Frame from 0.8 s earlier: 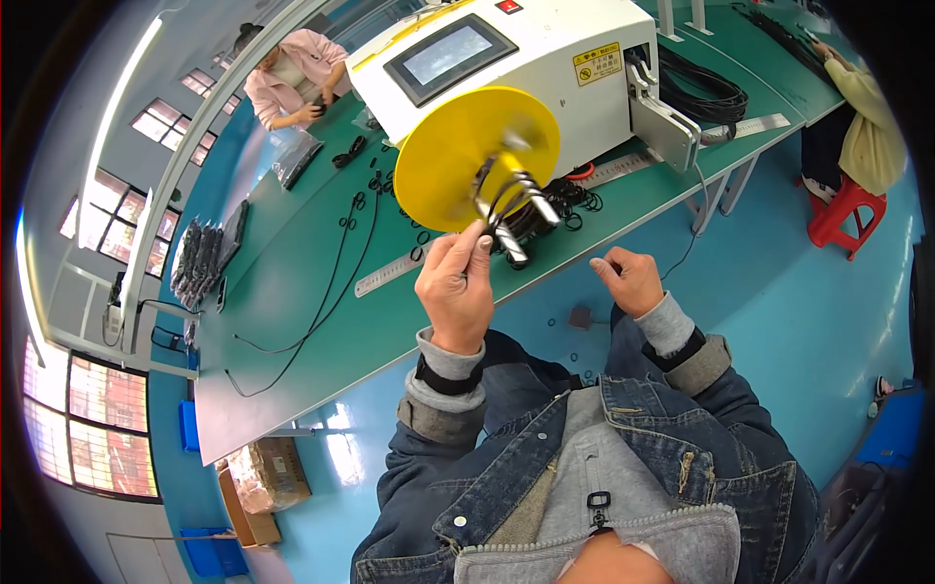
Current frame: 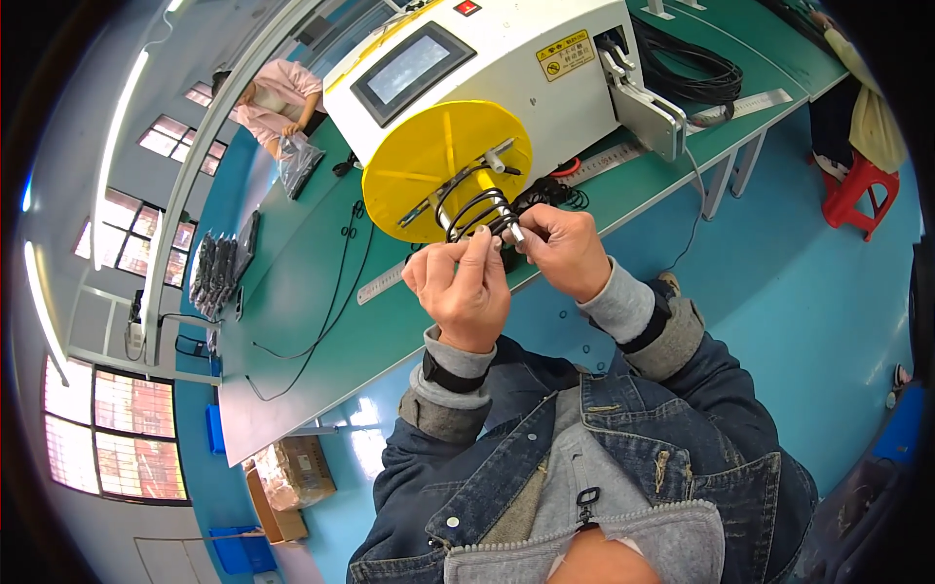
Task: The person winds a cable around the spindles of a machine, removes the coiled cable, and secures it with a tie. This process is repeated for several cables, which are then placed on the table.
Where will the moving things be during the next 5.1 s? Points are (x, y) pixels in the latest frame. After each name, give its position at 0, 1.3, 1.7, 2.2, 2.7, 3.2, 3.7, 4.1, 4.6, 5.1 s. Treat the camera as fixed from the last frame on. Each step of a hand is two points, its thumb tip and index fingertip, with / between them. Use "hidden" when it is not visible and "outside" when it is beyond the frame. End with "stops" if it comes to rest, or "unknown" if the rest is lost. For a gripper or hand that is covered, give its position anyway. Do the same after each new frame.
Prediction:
black coiled cable: (479, 213) (493, 213) (500, 219) (502, 218) (525, 269) (524, 305) (483, 333) (421, 325) (482, 267) (503, 244)
small black elastic tie: hidden hidden hidden hidden hidden hidden hidden (444, 271) (526, 274) (581, 215)
left hand: (493, 245)/(486, 229) (487, 231)/(475, 204) (489, 233)/(485, 223) (492, 232)/(483, 233) (521, 298)/(514, 286) (548, 343)/(544, 329) (515, 344)/(512, 337) (449, 318)/(447, 315) (517, 266)/(508, 260) (527, 244)/(518, 238)
right hand: (513, 234)/(520, 232) (502, 223)/(508, 199) (496, 230)/(509, 211) (499, 227)/(502, 219) (531, 261)/(532, 257) (524, 302)/(529, 284) (498, 285)/(501, 280) (456, 275)/(454, 274) (529, 273)/(528, 266) (578, 212)/(580, 225)

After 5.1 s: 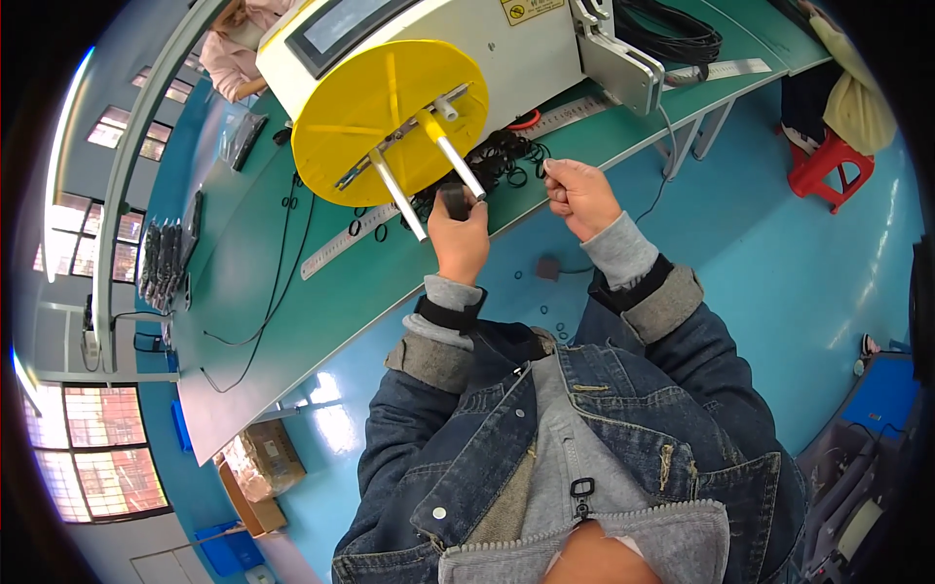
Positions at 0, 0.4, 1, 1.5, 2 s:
black coiled cable: (454, 201) (448, 205) (428, 259) (443, 276) (472, 279)
small black elastic tie: (542, 168) (513, 201) (465, 258) (487, 295) (504, 268)
left hand: (481, 201)/(471, 194) (472, 204)/(464, 195) (466, 267)/(456, 248) (474, 290)/(470, 268) (507, 300)/(501, 288)

